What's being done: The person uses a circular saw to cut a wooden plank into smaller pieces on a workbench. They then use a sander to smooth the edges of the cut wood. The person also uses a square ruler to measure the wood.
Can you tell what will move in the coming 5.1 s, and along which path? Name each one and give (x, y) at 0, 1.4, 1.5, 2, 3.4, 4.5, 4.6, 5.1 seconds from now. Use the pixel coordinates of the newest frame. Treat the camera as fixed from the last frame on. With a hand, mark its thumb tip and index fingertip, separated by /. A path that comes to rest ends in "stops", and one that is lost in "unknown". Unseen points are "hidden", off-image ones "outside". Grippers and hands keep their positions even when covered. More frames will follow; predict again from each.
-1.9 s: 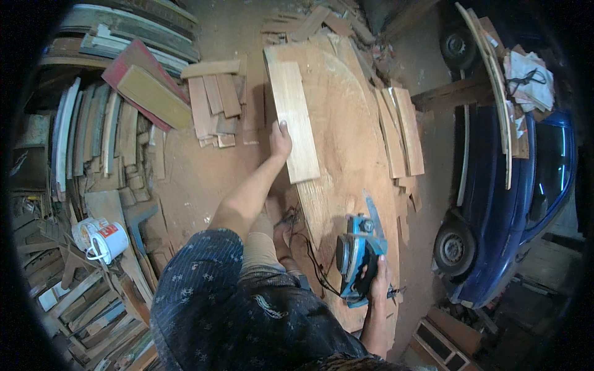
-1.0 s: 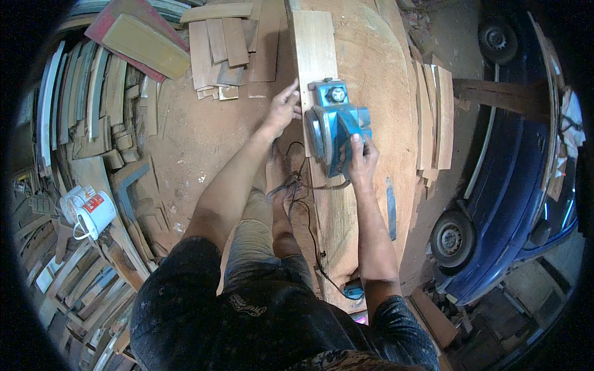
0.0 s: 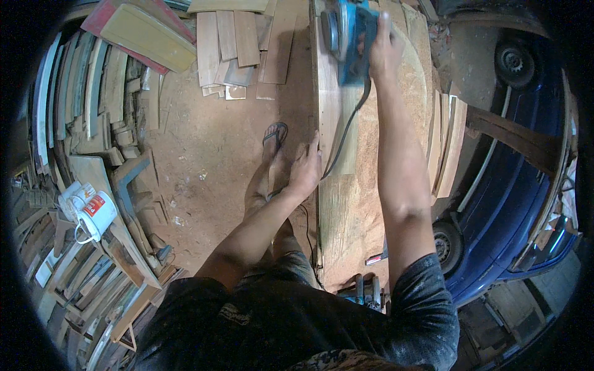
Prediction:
wooden plank with one dark face: (336, 111) (326, 77) (328, 87) (299, 87) (410, 190) (366, 187) (327, 190) (327, 106)
blue electric planer: (351, 37) (356, 142) (355, 164) (358, 288) (354, 319) stops
left hand: (320, 154)/(314, 133) (314, 155)/(312, 150) (314, 154)/(312, 150) (287, 132)/(283, 122) (374, 283)/(363, 279) (337, 241)/(321, 229) (315, 219)/(301, 216) (197, 96)/(197, 108)
right hand: (381, 15)/(367, 26) (371, 151)/(363, 152) (367, 180)/(360, 180) (364, 301)/(361, 290) (359, 317)/(353, 316) (416, 257)/(445, 249) (396, 221)/(411, 205) (346, 159)/(353, 152)

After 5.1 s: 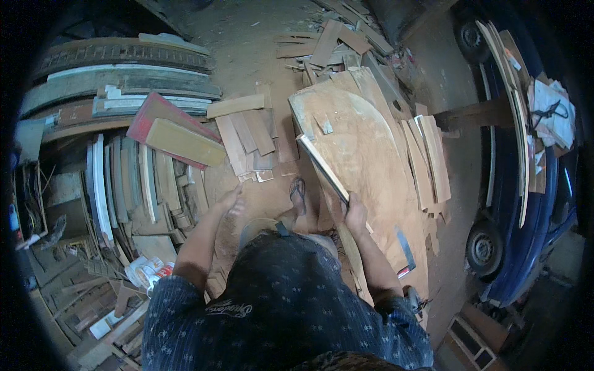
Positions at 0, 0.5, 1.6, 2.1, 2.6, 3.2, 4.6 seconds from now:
wooden plank with one dark face: (325, 170) (327, 153) (352, 220) (373, 205) stops
metal square ruler with red handle: (406, 252) (406, 252) (406, 252) (402, 256) (414, 257) (378, 150) (339, 138)
left hand: (240, 184)/(240, 191) (221, 219)/(225, 227) (309, 111)/(297, 100) (315, 123)/(307, 112) (327, 114)/(318, 101) (331, 162)/(323, 147) (335, 167)/(325, 153)
right hand: (343, 201)/(347, 195) (340, 183)/(345, 180) (363, 248)/(368, 245) (399, 272)/(402, 276) (414, 273)/(409, 274) (384, 191)/(386, 184) (345, 153)/(343, 150)

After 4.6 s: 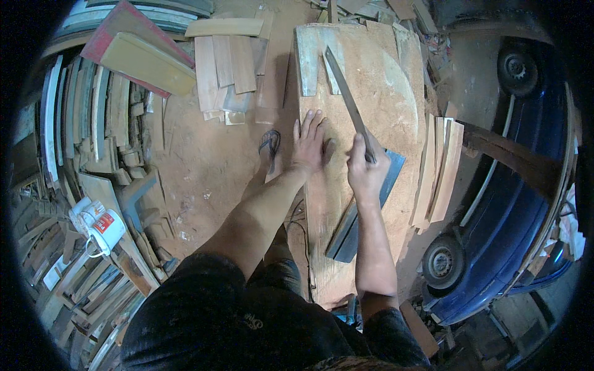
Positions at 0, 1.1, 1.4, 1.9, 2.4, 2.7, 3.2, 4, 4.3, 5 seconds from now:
wooden plank with one dark face: (349, 227) (349, 227) (349, 227) (349, 227) (368, 209) (345, 158) (335, 126) stops
metal square ruler with red handle: (351, 107) (344, 101) (389, 173) (389, 240) (384, 246) stops
blue and silver circular saw: (363, 315) (363, 315) (363, 315) (363, 315) (363, 315) (363, 315) (363, 315) (359, 308) (365, 334) (317, 356)
left hand: (331, 141)/(323, 118) (327, 142)/(325, 119) (328, 76)/(320, 60) (323, 91)/(320, 70) (330, 121)/(330, 98) (282, 159)/(285, 147) (187, 202)/(184, 200) (199, 185)/(202, 179) (227, 190)/(224, 179) (331, 293)/(324, 277)
right hand: (359, 137)/(357, 130) (352, 132)/(352, 125) (389, 212)/(389, 204) (361, 259)/(379, 253) (346, 237)/(356, 238) (336, 209)/(343, 207) (328, 182)/(348, 173) (340, 288)/(341, 288) (370, 322)/(374, 321) (310, 349)/(323, 339)

